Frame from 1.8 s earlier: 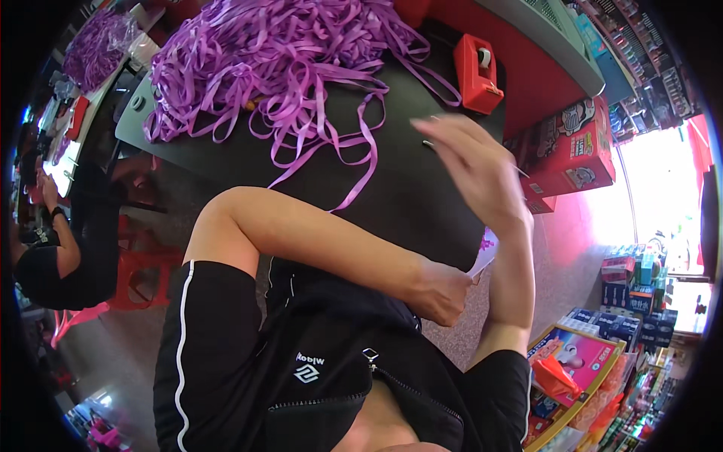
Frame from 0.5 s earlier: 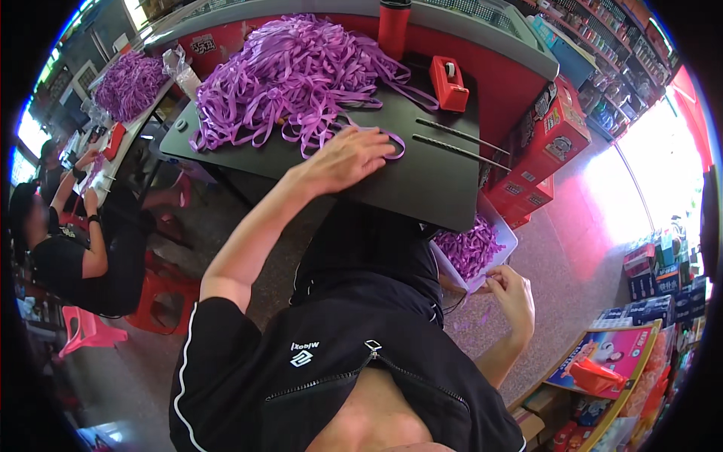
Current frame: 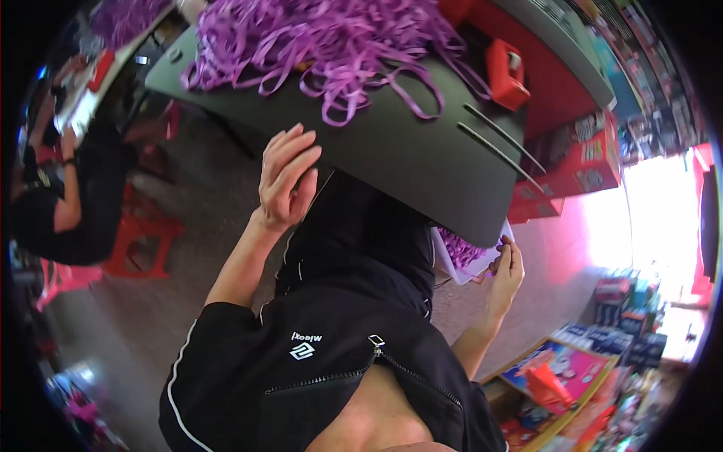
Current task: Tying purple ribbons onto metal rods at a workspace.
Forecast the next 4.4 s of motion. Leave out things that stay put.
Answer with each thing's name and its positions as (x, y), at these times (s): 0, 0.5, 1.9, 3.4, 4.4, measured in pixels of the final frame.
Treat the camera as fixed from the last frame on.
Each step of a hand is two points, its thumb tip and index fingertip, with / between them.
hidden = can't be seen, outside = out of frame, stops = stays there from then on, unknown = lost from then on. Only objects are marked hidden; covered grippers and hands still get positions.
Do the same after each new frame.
purple ribbon strand: (497, 258) (517, 270) (529, 169) (498, 179) (489, 198)
left hand: (307, 163)/(316, 147) (329, 227)/(335, 219) (534, 165)/(527, 158) (528, 161)/(524, 153) (527, 158)/(521, 151)
right hand: (508, 248)/(504, 237) (539, 247)/(545, 237) (527, 177)/(527, 174) (469, 191)/(469, 187) (452, 246)/(454, 242)

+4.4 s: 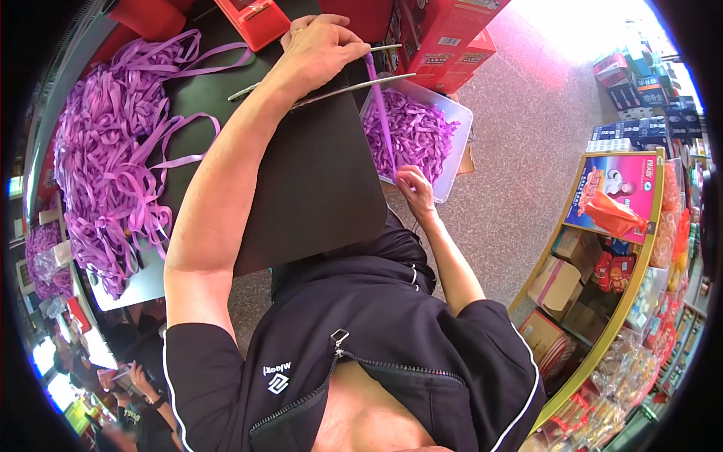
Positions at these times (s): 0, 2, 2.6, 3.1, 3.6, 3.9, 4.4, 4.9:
purple ribbon strand: (382, 115) (408, 171) (404, 166) (439, 114) (373, 16) (371, 32) (384, 77) (387, 110)
left hand: (364, 50)/(355, 45) (376, 44)/(368, 44) (372, 42)/(366, 45) (372, 42)/(366, 45) (355, 67)/(365, 55) (352, 66)/(364, 56) (353, 62)/(361, 55) (355, 56)/(370, 48)
right hand: (398, 181)/(397, 175) (429, 303)/(425, 287) (421, 283)/(417, 272) (554, 270)/(510, 205) outside outside (379, 65)/(369, 67) (412, 180)/(403, 177)

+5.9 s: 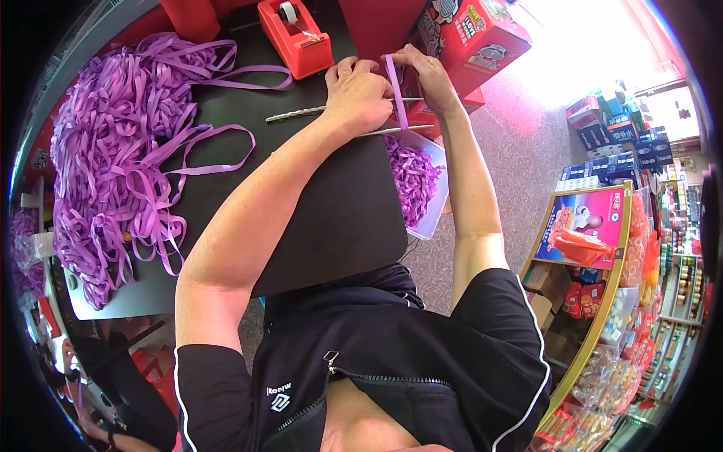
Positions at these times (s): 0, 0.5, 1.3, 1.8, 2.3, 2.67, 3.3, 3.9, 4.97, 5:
purple ribbon strand: (398, 96) (399, 114) (395, 119) (401, 133) (400, 118) (402, 117) hidden hidden hidden hidden
left hand: (381, 107)/(388, 97) (380, 102)/(396, 91) (375, 102)/(388, 90) (417, 104)/(415, 117) (370, 82)/(384, 86) (379, 80)/(396, 82) (388, 84)/(426, 74) (385, 85)/(421, 73) (360, 75)/(413, 73) (355, 76)/(406, 74)
right hand: (408, 47)/(387, 58) (404, 126)/(400, 112) (422, 129)/(397, 142) (428, 109)/(403, 129) (454, 110)/(433, 108) (348, 1)/(346, 5) (318, 2)/(326, 13) (325, 36)/(335, 45) stops

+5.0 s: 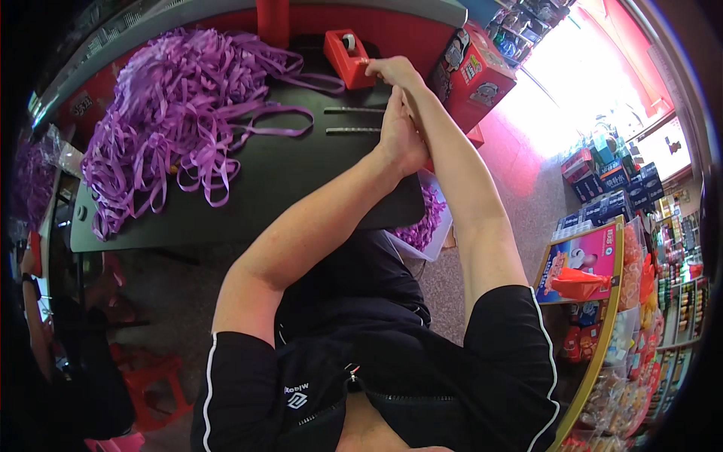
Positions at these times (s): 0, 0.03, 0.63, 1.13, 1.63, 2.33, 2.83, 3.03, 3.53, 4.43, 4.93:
piece of clear tape: (367, 63) (366, 63) (437, 111) (435, 114) (440, 118) (434, 118) (413, 118) (412, 119) (414, 119) hidden hidden
left hand: (400, 87)/(434, 92) (396, 87)/(428, 95) (414, 99)/(432, 105) (433, 118)/(435, 119) (435, 120)/(431, 118) (435, 120)/(429, 113) (416, 111)/(420, 106) stops
right hand: (373, 69)/(377, 74) (372, 70)/(375, 74) (454, 111)/(437, 115) (450, 118)/(433, 114) (458, 118)/(457, 112) (443, 119)/(443, 122) (419, 117)/(421, 124) (418, 120)/(420, 125) (417, 123)/(425, 124) (410, 129)/(397, 127) (417, 130)/(399, 127)

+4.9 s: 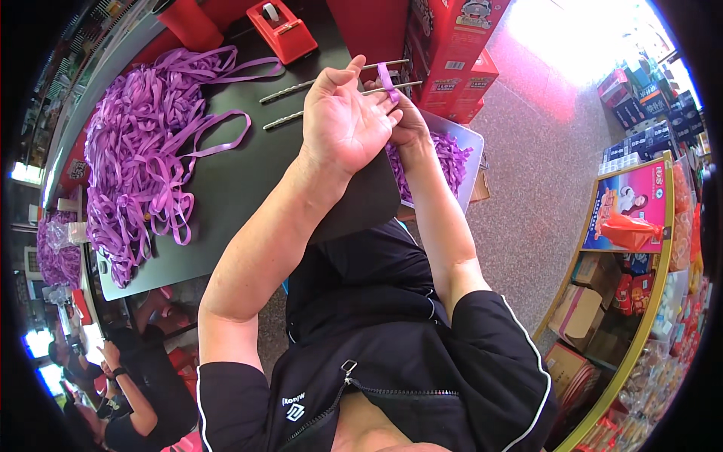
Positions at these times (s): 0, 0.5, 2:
left hand: (351, 66)/(375, 56) (349, 66)/(378, 57) (353, 56)/(401, 81)
right hand: (393, 82)/(368, 84) (402, 80)/(386, 72) (398, 76)/(389, 78)

